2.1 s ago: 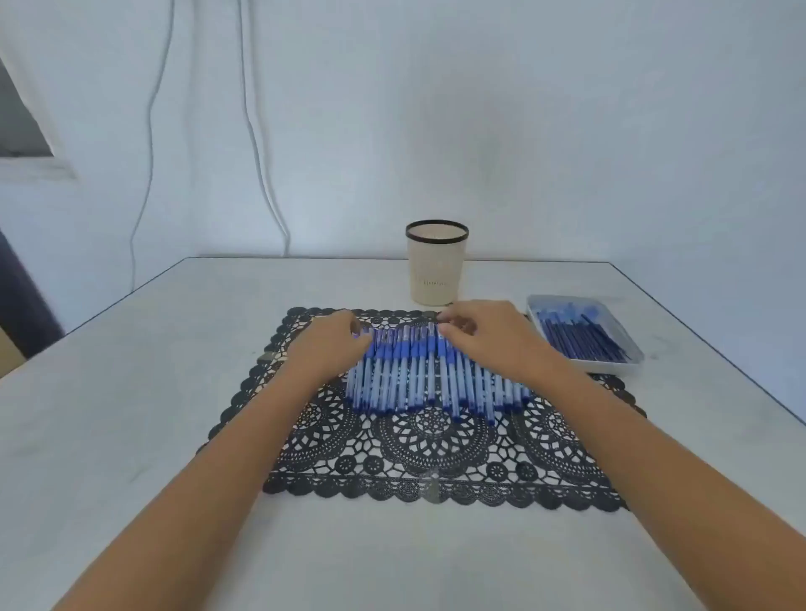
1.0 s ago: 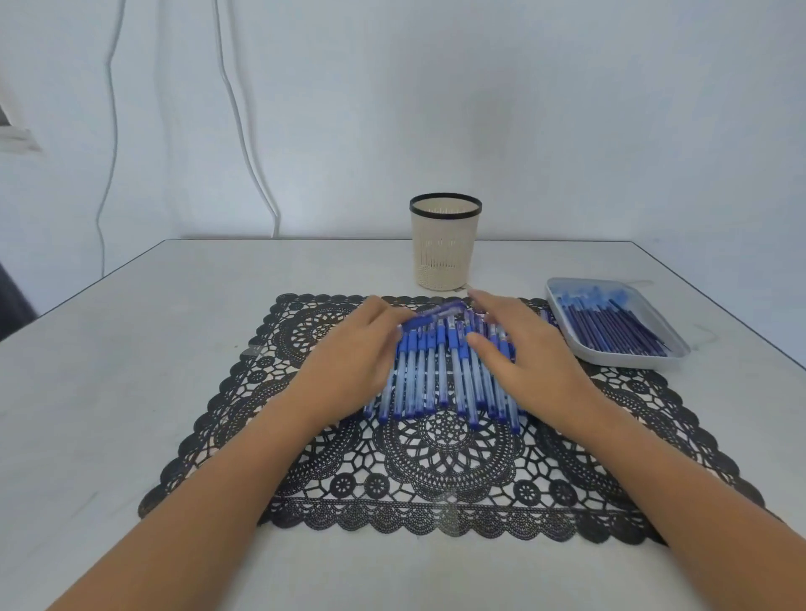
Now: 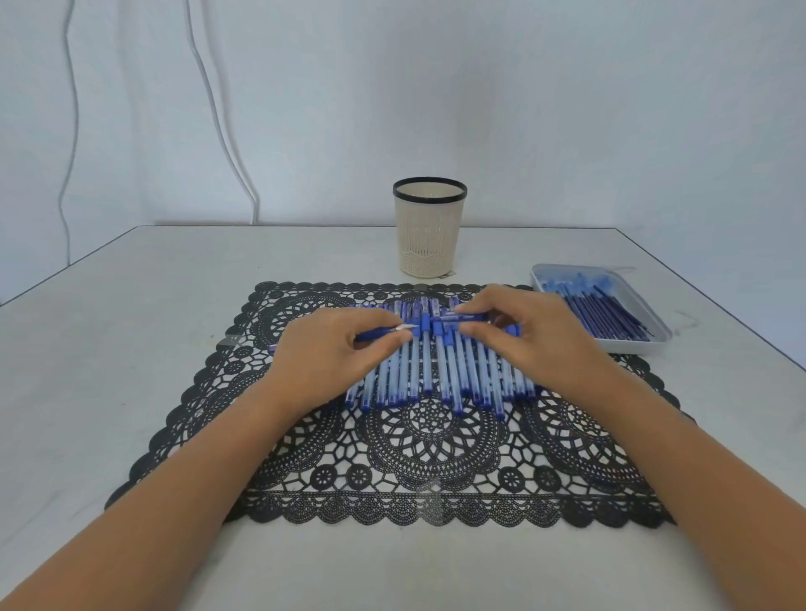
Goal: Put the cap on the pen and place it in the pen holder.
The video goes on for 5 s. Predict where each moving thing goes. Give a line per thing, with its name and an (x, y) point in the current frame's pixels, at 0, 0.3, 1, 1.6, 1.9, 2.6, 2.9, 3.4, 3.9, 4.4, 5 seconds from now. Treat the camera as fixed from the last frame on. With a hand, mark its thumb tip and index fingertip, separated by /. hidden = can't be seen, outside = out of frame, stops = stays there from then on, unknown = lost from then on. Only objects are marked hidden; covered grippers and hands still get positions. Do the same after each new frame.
blue gel pen: (375, 334) (386, 326) (420, 340) (416, 339) (416, 338) (415, 344) (400, 334) (387, 326) (397, 331) (380, 322) (376, 323)
clear and blue pen cap: (463, 317) (521, 306) hidden hidden hidden hidden hidden (529, 343) stops
small silver pen tip: (407, 328) (414, 316) (444, 338) (440, 334) (444, 333) (443, 340) (460, 322) hidden hidden hidden hidden
empty clear pen refill: hidden hidden hidden hidden hidden hidden (427, 341) (411, 331) (430, 343) (450, 340) (483, 303)
left hand: (418, 327)/(414, 324) (395, 328)/(401, 314) (426, 347)/(426, 335) (421, 340)/(421, 341) (424, 342)/(424, 333) (423, 346)/(424, 337) (406, 335)/(411, 328) (391, 326)/(395, 317) (404, 333)/(406, 325) (387, 325)/(388, 315) (384, 327)/(388, 318)
right hand: (458, 325)/(452, 316) (525, 303)/(517, 293) (442, 318)/(451, 351) (438, 318)/(444, 336) (435, 335)/(435, 335) (437, 324)/(442, 349) (450, 328)/(448, 319) (425, 409)/(400, 404) (450, 319)/(446, 304) (514, 285)/(507, 292) (521, 280)/(519, 286)

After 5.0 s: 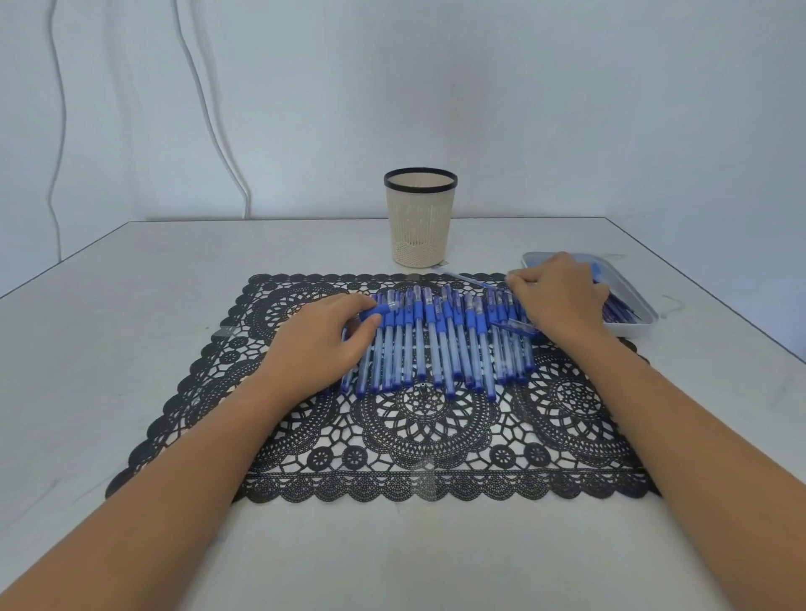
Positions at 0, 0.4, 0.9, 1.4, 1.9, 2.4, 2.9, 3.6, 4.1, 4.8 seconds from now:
blue gel pen: (370, 311) (372, 313) (374, 314) (372, 307) (376, 307) (390, 321) (396, 319) (384, 312) (390, 316) (410, 323)
small silver pen tip: hidden hidden hidden hidden hidden hidden hidden hidden (446, 298) (437, 317)
dark blue ink refill: hidden hidden (577, 291) (459, 293) (454, 293) (437, 311) (432, 312) (414, 304) (421, 307) hidden
left hand: (378, 315)/(382, 306) (381, 317)/(384, 306) (383, 318)/(385, 309) (378, 311)/(388, 289) (381, 310)/(391, 289) (393, 322)/(406, 305) (402, 321)/(415, 306) (389, 316)/(400, 296) (398, 321)/(409, 301) (415, 326)/(427, 309)
right hand: (512, 267)/(510, 274) (589, 292)/(596, 295) (593, 297)/(594, 304) (481, 292)/(459, 284) (477, 291)/(456, 284) (465, 306)/(443, 302) (449, 304)/(444, 303) (403, 391)/(400, 378) (447, 300)/(442, 292) (432, 296)/(432, 324)

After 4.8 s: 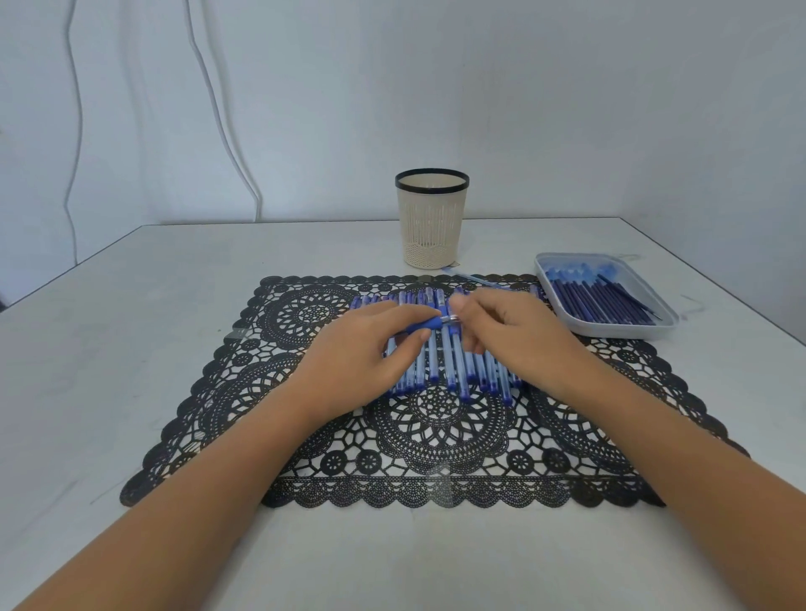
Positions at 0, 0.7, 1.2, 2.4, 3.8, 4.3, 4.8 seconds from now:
blue gel pen: (423, 325) (427, 330) (433, 326) (417, 326) (379, 265) (411, 108) (439, 205)
clear and blue pen cap: hidden hidden hidden (461, 321) (408, 232) (384, 56) (458, 174)
left hand: (429, 328)/(441, 311) (432, 330)/(444, 314) (432, 326)/(444, 310) (427, 327)/(431, 317) (382, 265)/(390, 254) (406, 103)/(401, 98) (414, 166)/(427, 169)
right hand: (446, 297)/(445, 326) (443, 324)/(451, 330) (447, 324)/(452, 335) (451, 324)/(447, 316) (492, 314)/(486, 290) stops

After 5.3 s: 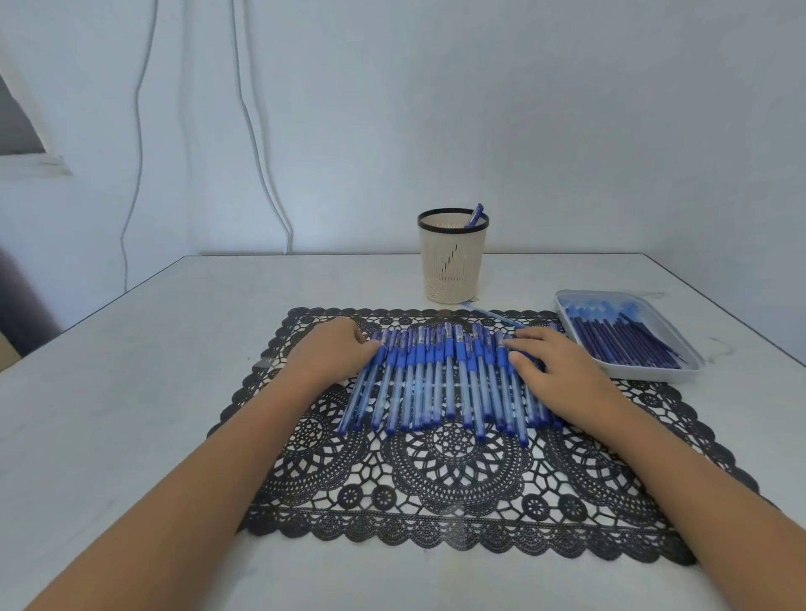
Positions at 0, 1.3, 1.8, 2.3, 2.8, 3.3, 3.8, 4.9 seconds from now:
blue gel pen: (359, 384) (419, 364) (406, 358) (415, 344) (448, 364) (449, 354) (445, 355) (440, 355)
clear and blue pen cap: (375, 340) (462, 357) (472, 357) (443, 447) stops
small silver pen tip: hidden hidden (437, 353) (444, 340) (472, 366) (472, 353) (465, 353) (464, 356)
left hand: (377, 341)/(361, 354) (462, 360)/(463, 361) (442, 363)/(430, 352) (421, 348)/(425, 331) (454, 367)/(455, 358) (453, 351)/(455, 354) (445, 350)/(439, 375) (439, 354)/(444, 359)
right hand: (510, 348)/(498, 333) (466, 362)/(460, 362) (476, 362)/(472, 362) (446, 440)/(434, 417) (467, 344)/(475, 377) (469, 336)/(477, 374) (460, 356)/(459, 360) (460, 348)/(463, 356)

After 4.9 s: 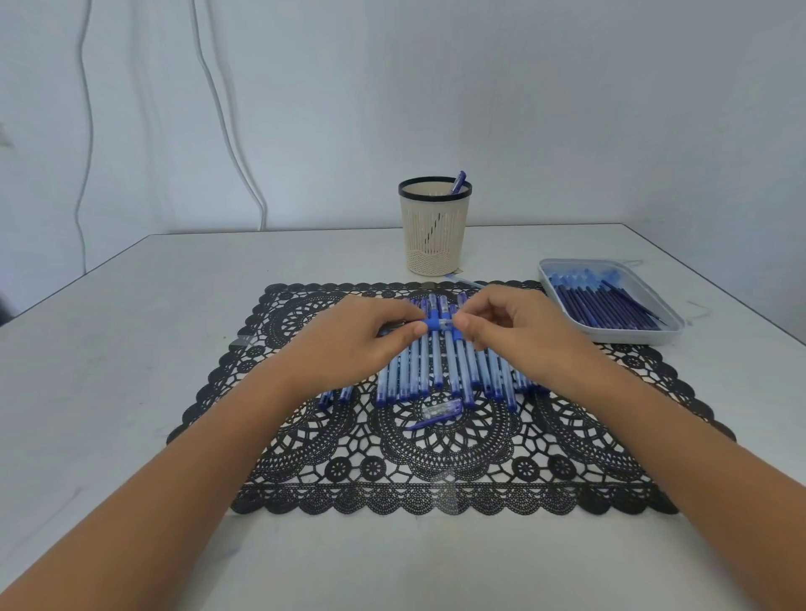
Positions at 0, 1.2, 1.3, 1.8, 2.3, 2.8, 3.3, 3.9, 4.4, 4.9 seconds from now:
blue gel pen: (427, 324) (405, 319) (410, 323) (386, 311) (386, 317) (389, 320) (390, 321) (391, 311) (395, 312) (412, 324)
empty clear pen refill: hidden (431, 313) (438, 317) (491, 282) (500, 286) (492, 280) stops
dark blue ink refill: hidden hidden hidden hidden hidden hidden (594, 291) (485, 298) (469, 305) (454, 318)
left hand: (426, 321)/(431, 327) (408, 313)/(412, 317) (413, 317)/(417, 321) (389, 310)/(395, 315) (394, 313)/(395, 311) (396, 315)/(398, 316) (397, 317)/(400, 321) (391, 309)/(404, 295) (397, 308)/(410, 296) (413, 324)/(428, 311)
right hand: (448, 315)/(450, 322) (453, 326)/(440, 327) (454, 312)/(446, 297) (546, 269)/(538, 281) (539, 278)/(539, 285) (619, 308)/(624, 301) (603, 306)/(614, 311) (500, 296)/(480, 290) (489, 306)/(470, 296) (477, 316)/(461, 311)

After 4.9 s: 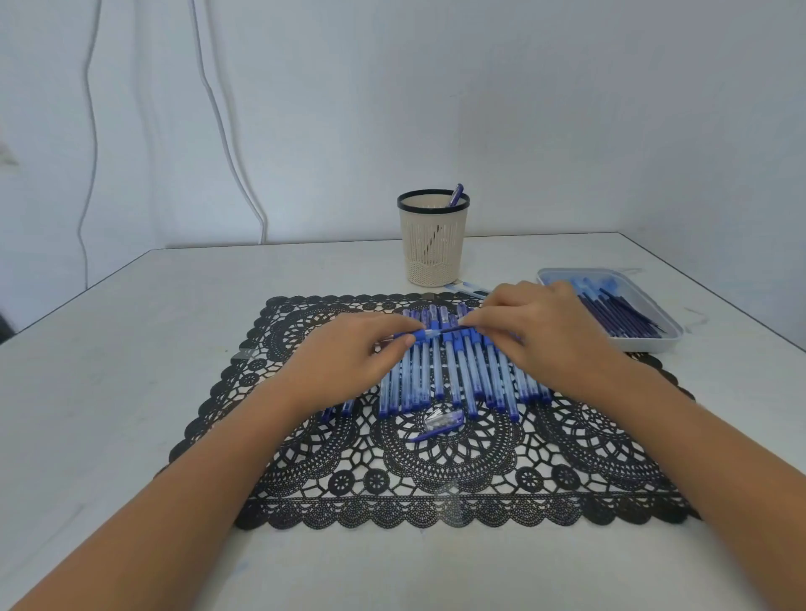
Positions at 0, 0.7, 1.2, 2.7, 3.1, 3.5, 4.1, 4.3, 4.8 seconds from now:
blue gel pen: (413, 335) (424, 332) (405, 325) (418, 322) (421, 324) (437, 332) stops
small silver pen tip: hidden hidden hidden (462, 308) (458, 310) (463, 325) (457, 329) stops
dark blue ink refill: (455, 329) (449, 325) (429, 318) (442, 314) (443, 316) hidden hidden hidden hidden
left hand: (414, 335)/(429, 322) (424, 329)/(440, 322) (405, 322)/(418, 314) (419, 320)/(434, 310) (421, 320)/(437, 312) (436, 330)/(452, 324) (434, 331)/(450, 323) (435, 335)/(452, 327) (435, 333)/(449, 320)
right hand: (477, 326)/(462, 322) (444, 342)/(433, 305) (437, 397)/(421, 399) (461, 308)/(459, 300) (460, 309)/(456, 300) (460, 297)/(456, 337) (454, 313)/(456, 331) (454, 313)/(460, 336) (449, 331)/(455, 335)

